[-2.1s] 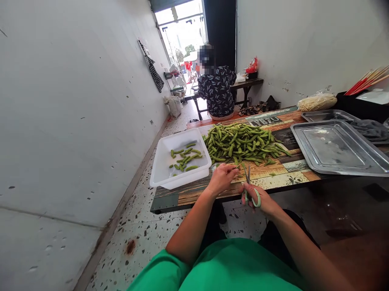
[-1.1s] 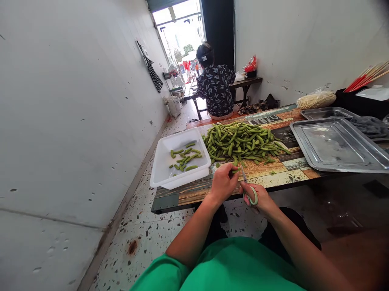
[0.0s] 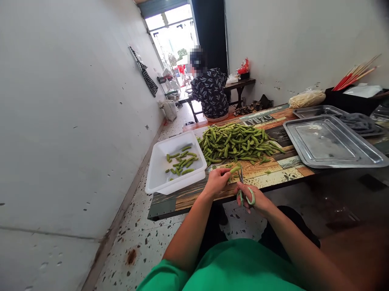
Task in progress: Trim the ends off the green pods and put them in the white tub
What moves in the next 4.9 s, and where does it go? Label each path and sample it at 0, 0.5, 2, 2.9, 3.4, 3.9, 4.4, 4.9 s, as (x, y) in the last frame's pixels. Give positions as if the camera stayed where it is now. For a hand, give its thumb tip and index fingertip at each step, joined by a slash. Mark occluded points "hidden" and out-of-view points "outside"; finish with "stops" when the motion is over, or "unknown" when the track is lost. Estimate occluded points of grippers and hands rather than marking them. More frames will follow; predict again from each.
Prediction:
green pod: (235, 170) (235, 174) (197, 153) hidden hidden hidden hidden hidden
green pod: hidden hidden hidden (233, 170) (234, 172) (226, 163) (231, 165) (237, 172)
left hand: (231, 173)/(234, 171) (236, 177)/(236, 176) (199, 156)/(195, 143) (230, 170)/(233, 168) (232, 174)/(236, 174) (229, 165)/(230, 164) (227, 165)/(223, 166) (236, 174)/(229, 175)

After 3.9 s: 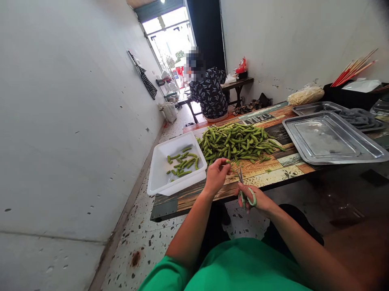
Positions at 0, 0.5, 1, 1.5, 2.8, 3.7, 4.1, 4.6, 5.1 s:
green pod: (226, 162) (231, 164) (237, 171) (234, 171) hidden hidden hidden hidden hidden
left hand: (229, 165)/(230, 163) (228, 164)/(223, 166) (236, 173)/(229, 174) (229, 172)/(225, 173) (222, 163)/(221, 166) (234, 175)/(231, 176) (231, 166)/(226, 168) (233, 169)/(228, 172) (236, 173)/(233, 173)

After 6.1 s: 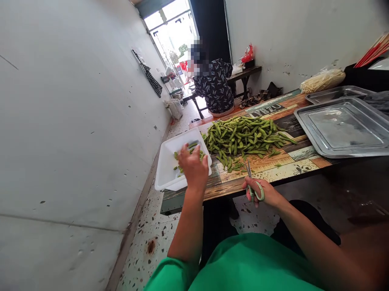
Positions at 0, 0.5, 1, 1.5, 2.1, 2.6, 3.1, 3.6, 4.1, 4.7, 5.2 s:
green pod: hidden hidden (239, 167) (238, 169) (237, 169) (233, 166) (196, 150) hidden hidden hidden hidden
green pod: hidden hidden hidden hidden hidden hidden hidden hidden (235, 164) (241, 170) (234, 164)
left hand: (209, 156)/(207, 149) (226, 163)/(226, 164) (236, 172)/(239, 174) (236, 173)/(238, 173) (235, 173)/(235, 173) (242, 168)/(236, 169) (198, 154)/(194, 143) (221, 160)/(222, 159) (233, 168)/(236, 164) (238, 175)/(243, 172) (239, 166)/(233, 166)

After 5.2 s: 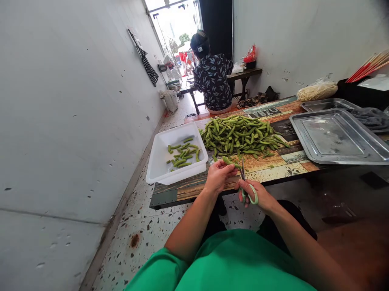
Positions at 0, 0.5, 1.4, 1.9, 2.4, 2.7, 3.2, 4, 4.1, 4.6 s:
scissors with pale green handles: (246, 185) (246, 184) (246, 186) (244, 183) (243, 179) (241, 176) (243, 176) (244, 181) stops
green pod: hidden hidden hidden (223, 156) (228, 159) (231, 159) (232, 163) (228, 161) stops
left hand: (236, 165)/(230, 164) (240, 166)/(233, 166) (216, 163)/(216, 160) (222, 160)/(223, 157) (225, 162)/(228, 159) (228, 162)/(231, 161) (229, 165)/(231, 165) (235, 159)/(231, 163) stops
right hand: (238, 179)/(236, 190) (238, 178)/(237, 191) (238, 179)/(238, 189) (235, 178)/(237, 189) (232, 175)/(235, 186) (229, 171)/(233, 182) (231, 173)/(238, 185) (234, 175)/(235, 186) stops

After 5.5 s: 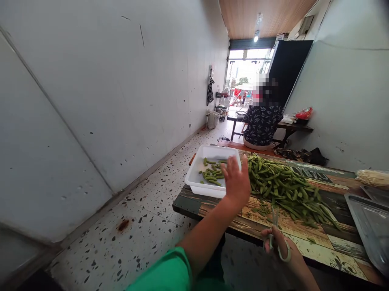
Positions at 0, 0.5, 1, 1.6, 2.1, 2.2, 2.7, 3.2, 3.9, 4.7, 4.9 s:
green pod: hidden hidden hidden (270, 203) (274, 210) (270, 211) (266, 209) stops
left hand: (246, 179)/(250, 164) (255, 198)/(255, 197) unknown
right hand: (269, 224)/(266, 239) (269, 223)/(266, 236) (268, 224)/(264, 236) (269, 222)/(268, 249) (272, 226)/(271, 248) (272, 226)/(271, 250) (268, 224)/(266, 247) (265, 224)/(259, 236) (265, 226)/(267, 245) (271, 223)/(262, 234) (271, 224)/(263, 235)

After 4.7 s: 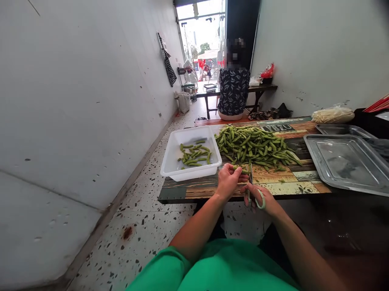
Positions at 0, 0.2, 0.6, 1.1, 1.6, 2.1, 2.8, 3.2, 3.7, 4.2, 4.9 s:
green pod: hidden hidden hidden hidden (240, 155) (243, 172) (246, 177) (243, 171) (240, 173) (242, 177) (216, 147)
left hand: (244, 164)/(234, 168) (243, 166)/(236, 169) (238, 161)/(234, 163) (240, 162)/(240, 161) (242, 158)/(239, 154) (241, 180)/(243, 173) (242, 183)/(246, 178) (250, 175)/(243, 173) (249, 174)/(241, 173) (252, 175)/(243, 176) (220, 153)/(219, 145)
right hand: (245, 180)/(242, 191) (246, 181)/(243, 192) (245, 181)/(245, 192) (248, 180)/(247, 190) (249, 182)/(247, 190) (245, 180)/(244, 191) (245, 185)/(249, 197) (249, 185)/(249, 198) (247, 185)/(248, 197) (247, 184)/(246, 196) (250, 183)/(246, 194)

